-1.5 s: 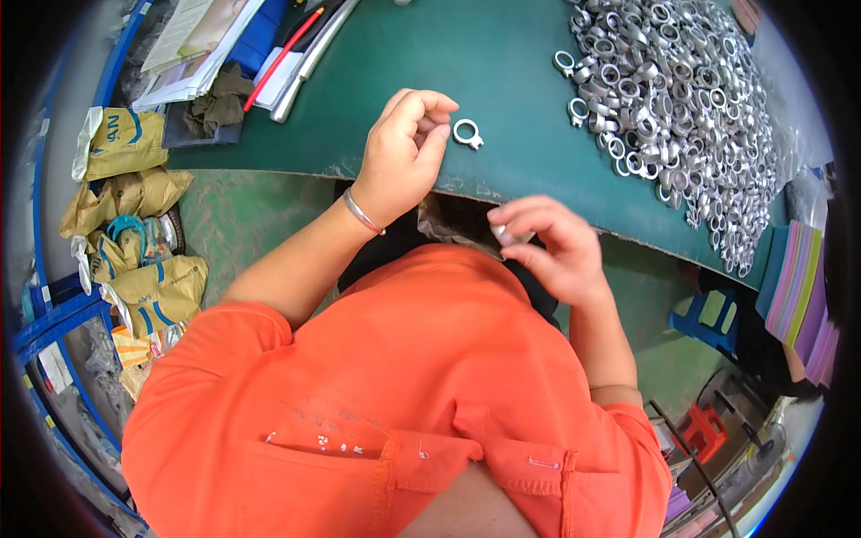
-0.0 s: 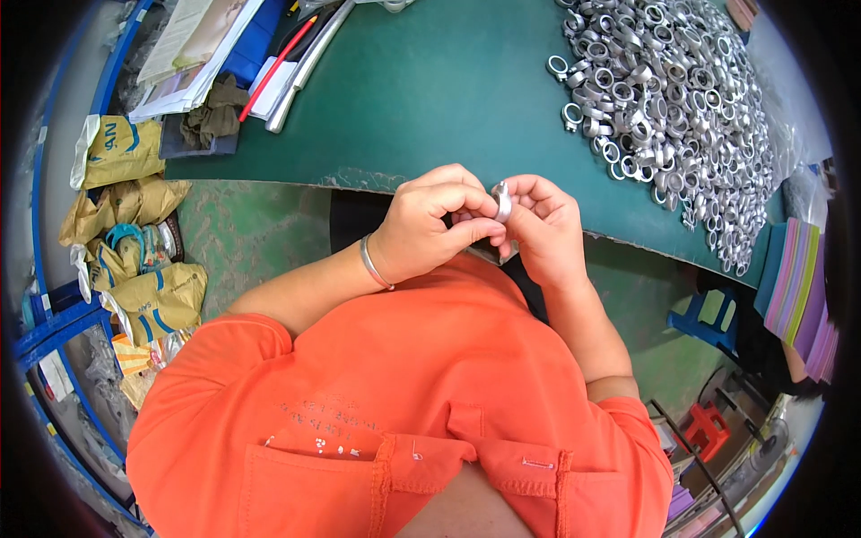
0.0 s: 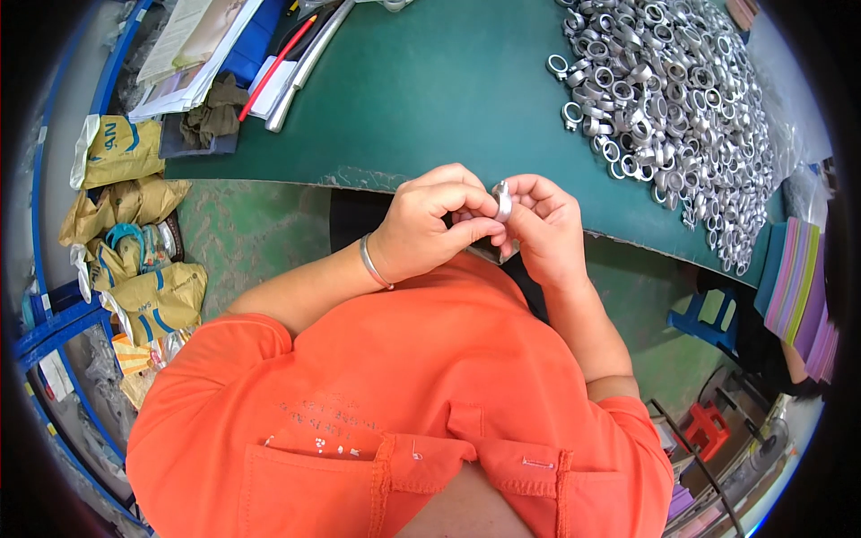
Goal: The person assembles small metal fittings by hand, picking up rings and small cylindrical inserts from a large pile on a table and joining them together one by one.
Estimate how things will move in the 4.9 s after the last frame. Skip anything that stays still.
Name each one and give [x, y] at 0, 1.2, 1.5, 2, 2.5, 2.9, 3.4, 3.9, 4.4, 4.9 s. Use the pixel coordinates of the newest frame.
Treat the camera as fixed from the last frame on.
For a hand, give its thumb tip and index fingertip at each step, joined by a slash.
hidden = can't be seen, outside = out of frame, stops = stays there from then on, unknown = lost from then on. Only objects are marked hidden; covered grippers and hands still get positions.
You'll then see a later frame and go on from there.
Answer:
silver metal ring: hidden hidden hidden hidden [547, 170] [543, 173] [516, 209] [510, 219] [516, 222] hidden
silver metal ring: hidden hidden hidden hidden [459, 142] [479, 139] [459, 140] stops
left hand: [495, 224]/[492, 212] [467, 212]/[467, 209] [469, 208]/[472, 204] [556, 164]/[578, 113] [464, 163]/[473, 123] [476, 173]/[483, 139] [498, 215]/[503, 198] [492, 223]/[495, 215] [489, 225]/[496, 211] [479, 226]/[486, 216]
right hand: [500, 198]/[493, 190] [532, 171]/[543, 143] [540, 156]/[547, 131] [573, 156]/[593, 134] [561, 168]/[564, 149] [541, 186]/[549, 174] [514, 228]/[526, 220] [519, 218]/[514, 186] [520, 241]/[536, 206] [532, 178]/[539, 168]

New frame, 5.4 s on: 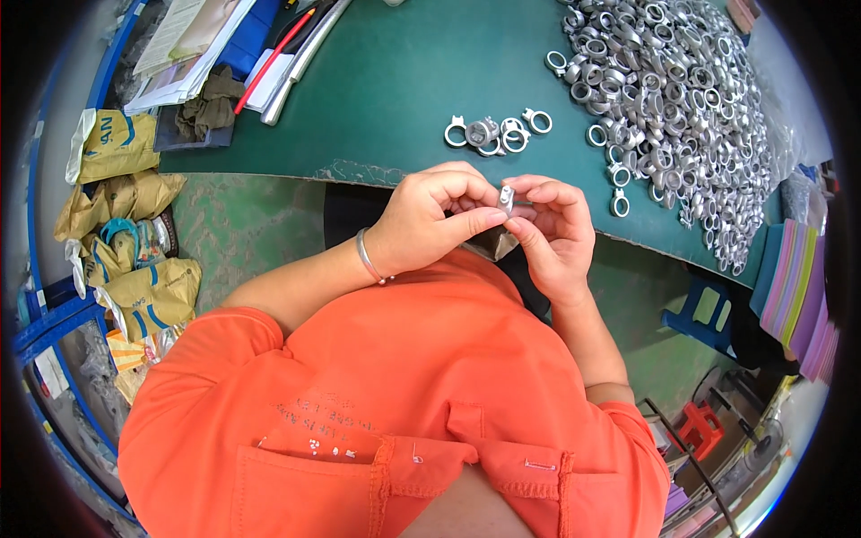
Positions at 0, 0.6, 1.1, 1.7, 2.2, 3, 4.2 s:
silver metal ring: [506, 199] [505, 206] [499, 200] [487, 188] [486, 190] [498, 186] [508, 197]
left hand: [489, 214]/[496, 204] [487, 224]/[497, 215] [486, 217]/[488, 213] [484, 194]/[489, 173] [468, 178]/[486, 175] [488, 168]/[497, 175] [501, 202]/[507, 177]
right hand: [513, 220]/[531, 189] [507, 225]/[508, 182] [590, 189]/[609, 164] [549, 172]/[548, 146] [518, 194]/[528, 185] [524, 200]/[525, 195] [515, 213]/[522, 207]

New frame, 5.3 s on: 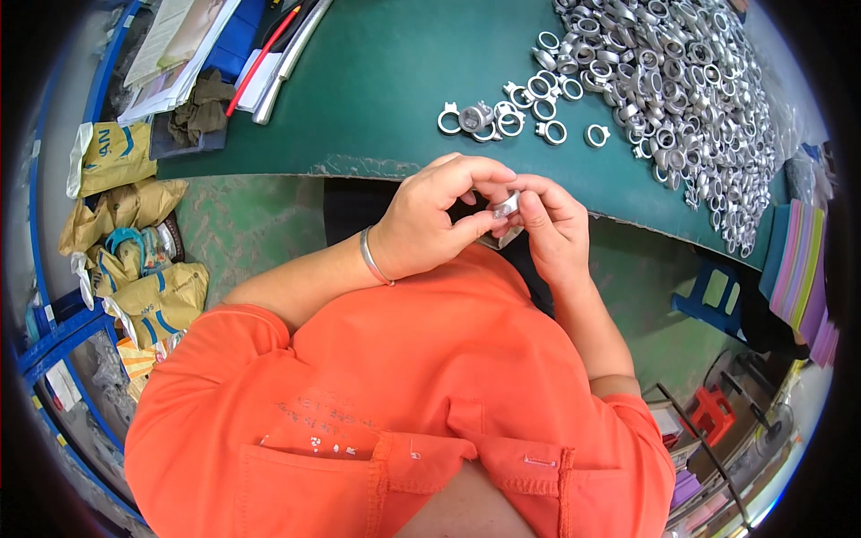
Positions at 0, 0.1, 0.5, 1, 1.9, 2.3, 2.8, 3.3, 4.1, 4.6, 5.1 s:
silver metal ring: [449, 121] [449, 121] [449, 121] [449, 121] [449, 121] [449, 121] [449, 121] [449, 121] [449, 121] [449, 121] [464, 136]
dull gray metal ring: [472, 118] [472, 118] [472, 118] [472, 118] [472, 118] [472, 118] [472, 118] [472, 118] [472, 118] [472, 118] [515, 149]
silver metal ring: [510, 124] [510, 124] [510, 124] [510, 124] [510, 124] [510, 124] [510, 124] [513, 135] [506, 191] hidden hidden
silver metal ring: [506, 112] [506, 112] [506, 112] [506, 112] [506, 112] [506, 112] [506, 112] [506, 112] [506, 112] [503, 111] [486, 124]
silver metal ring: [554, 132] [554, 132] [554, 132] [542, 151] [486, 221] hidden hidden hidden hidden hidden hidden
silver metal ring: [596, 134] [596, 134] [596, 134] [596, 134] [598, 136] [539, 170] [500, 210] hidden hidden hidden hidden
left hand: [492, 210]/[500, 176] [488, 205]/[497, 172] [483, 213]/[487, 195] [479, 214]/[484, 202] [473, 217]/[481, 208] [480, 208]/[484, 199] [483, 204]/[492, 192] [474, 204]/[481, 192] [483, 206]/[490, 189] [451, 162]/[451, 132] [466, 169]/[472, 130]
right hand: [522, 197]/[510, 178] [518, 207]/[519, 178] [514, 220]/[523, 197] [539, 164]/[545, 158] [589, 161]/[595, 152] [547, 182]/[546, 177] [505, 218]/[511, 204] [516, 150]/[522, 142] [510, 190]/[495, 176] [492, 142]/[504, 130] [520, 149]/[515, 138]

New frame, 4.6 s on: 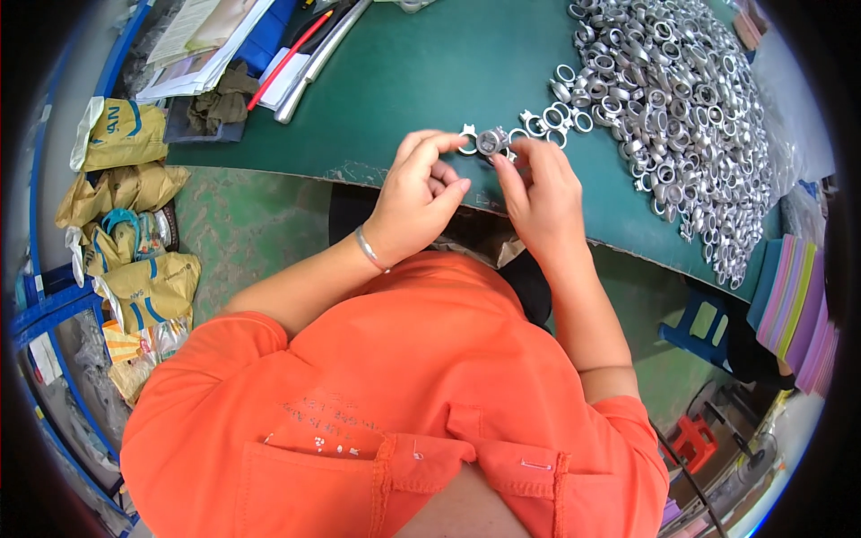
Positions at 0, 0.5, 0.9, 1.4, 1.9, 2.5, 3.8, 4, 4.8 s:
silver metal ring: [467, 143] [479, 157] [479, 156] [479, 156] [479, 156] [479, 156] [479, 156] [479, 156] [475, 179]
dull gray metal ring: [490, 141] [525, 174] [521, 206] [483, 236] hidden hidden hidden hidden hidden
silver metal ring: [499, 155] [499, 155] [499, 155] [499, 155] [503, 162] [500, 207] hidden hidden hidden
silver metal ring: [518, 137] [502, 148] [502, 148] [502, 148] [502, 148] [502, 148] [499, 214] [499, 217] hidden
left hand: [463, 181]/[466, 152] [477, 188]/[486, 152] [504, 207]/[502, 189] [468, 214]/[478, 217] [469, 201]/[475, 196] [481, 220]/[483, 208] [488, 231]/[490, 223] [478, 219]/[481, 214] [456, 196]/[456, 186]
right hand: [504, 165]/[516, 155] [529, 174]/[525, 163] [526, 200]/[541, 183] [495, 242]/[503, 229] [501, 176]/[509, 166] [499, 227]/[504, 189] [511, 215]/[513, 189] [507, 230]/[509, 196] [483, 192]/[491, 188]

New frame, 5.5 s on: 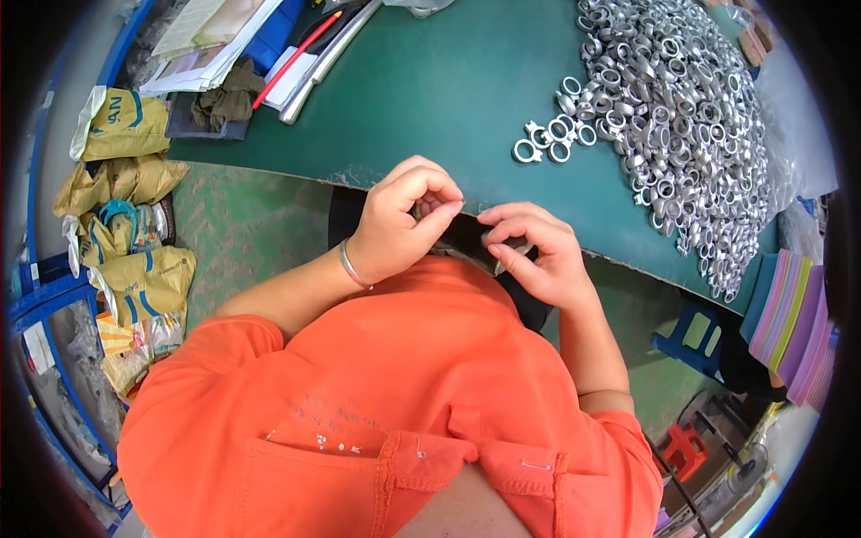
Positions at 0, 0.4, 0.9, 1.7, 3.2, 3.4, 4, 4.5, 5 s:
silver metal ring: [525, 151] [522, 162] [504, 217] hidden hidden hidden hidden hidden hidden
silver metal ring: [541, 137] [541, 137] [541, 137] [523, 151] [507, 167] [507, 167] [507, 167] [503, 203] [482, 245]
silver metal ring: [558, 152] [558, 152] [558, 152] [537, 154] [510, 207] [508, 225] hidden hidden hidden
left hand: [454, 209]/[454, 204] [468, 215]/[471, 205] [489, 229]/[493, 216] [469, 231]/[482, 218] [477, 223]/[482, 212] [491, 236]/[494, 227] [462, 217]/[464, 210] [489, 213]/[492, 205] [459, 222]/[464, 216]
right hand: [498, 242]/[497, 231] [515, 178]/[522, 168] [503, 229]/[515, 207] [519, 161]/[539, 142] [511, 223]/[517, 217] [505, 238]/[510, 228] [502, 223]/[505, 211] [503, 218]/[504, 211] [500, 233]/[499, 219]

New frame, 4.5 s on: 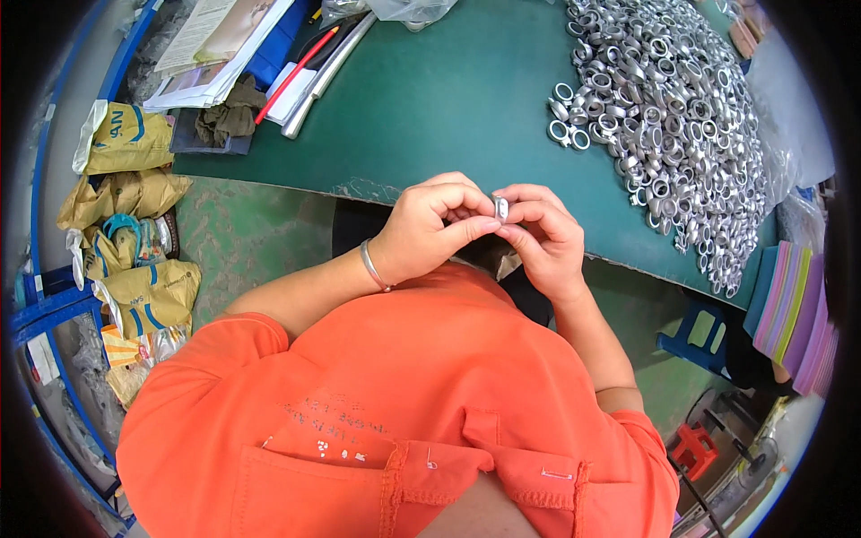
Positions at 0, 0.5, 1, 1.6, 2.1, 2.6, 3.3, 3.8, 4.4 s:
silver metal ring: [500, 210] [482, 251] hidden hidden hidden hidden hidden hidden hidden
handful of silver metal rings: hidden hidden [554, 132] [532, 158] [520, 166] [510, 164] stops
silver metal ring: hidden hidden hidden hidden hidden [551, 172] [497, 244] hidden hidden
silver metal ring: hidden hidden hidden hidden hidden [613, 186] [613, 186] [581, 192] [522, 245]
left hand: [488, 220]/[490, 212] [459, 229]/[463, 224] [461, 231]/[466, 223] [530, 190]/[548, 114] [499, 197]/[514, 135] [504, 199]/[508, 168] [473, 233]/[480, 230] [486, 240]/[492, 230] [499, 246]/[506, 233]
right hand: [501, 224]/[502, 217] [499, 239]/[497, 225] [531, 137]/[550, 113] [534, 149]/[543, 126] [578, 173]/[599, 161] [554, 187]/[559, 182] [502, 262]/[501, 256] [579, 204]/[580, 199] [516, 258]/[526, 243]

